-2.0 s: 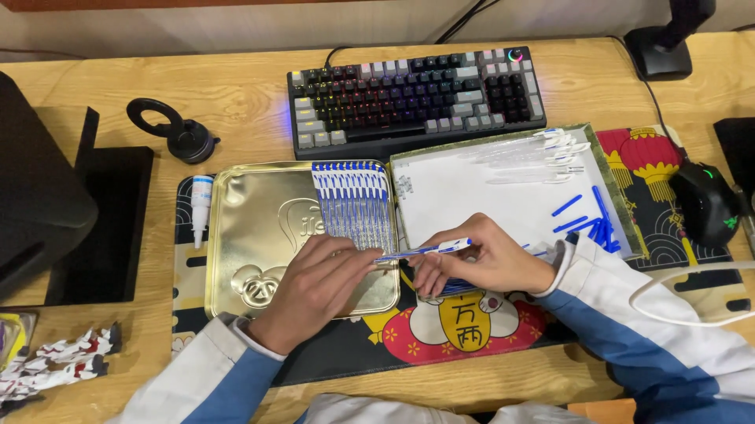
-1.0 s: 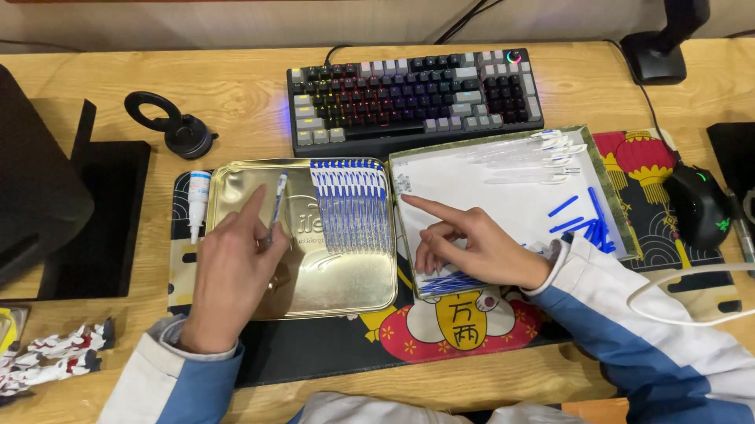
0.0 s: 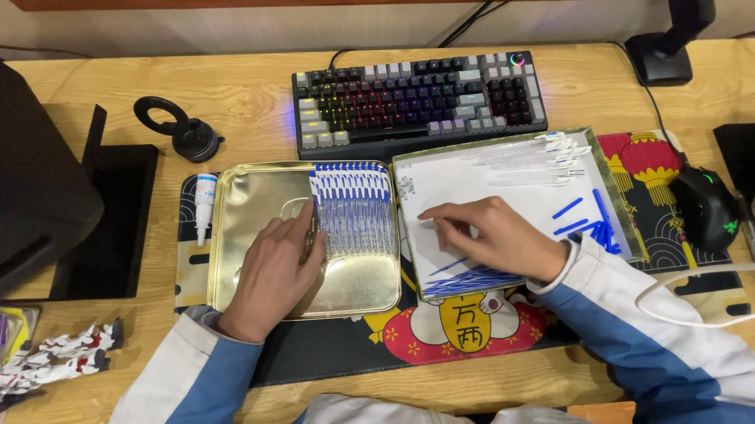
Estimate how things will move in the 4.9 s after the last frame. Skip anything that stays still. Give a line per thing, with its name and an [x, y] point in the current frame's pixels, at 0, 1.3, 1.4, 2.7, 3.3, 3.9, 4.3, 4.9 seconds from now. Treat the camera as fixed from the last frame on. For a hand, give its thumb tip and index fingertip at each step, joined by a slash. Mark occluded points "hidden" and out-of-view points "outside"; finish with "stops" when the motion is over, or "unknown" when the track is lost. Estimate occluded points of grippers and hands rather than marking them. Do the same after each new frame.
clear pen barrel with white clip: hidden hidden hidden [436, 231] [395, 276] [392, 245] stops
left hand: [324, 237]/[310, 204] [326, 230]/[316, 192] [325, 229]/[316, 191] [316, 226]/[319, 198] [370, 269]/[387, 245] [364, 261]/[370, 248] stops
right hand: [440, 225]/[418, 217] [515, 182]/[513, 171] [514, 182]/[514, 174] [436, 237]/[420, 239] [409, 280]/[392, 275] [431, 229]/[404, 211] [431, 239]/[404, 201] [431, 235]/[405, 200]

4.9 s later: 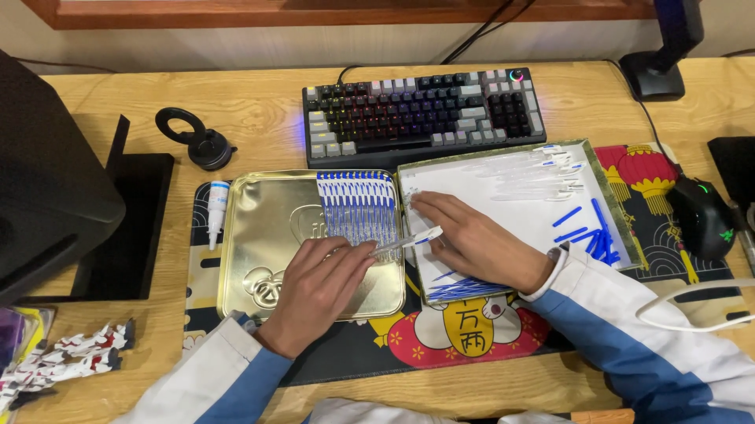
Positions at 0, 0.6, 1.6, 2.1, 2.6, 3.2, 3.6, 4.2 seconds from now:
right hand: [434, 238]/[410, 205] [433, 237]/[413, 200] [443, 225]/[431, 208] [433, 230]/[421, 214] [429, 232]/[412, 205] [435, 226]/[426, 202] [434, 227]/[423, 203] [454, 206]/[451, 197]

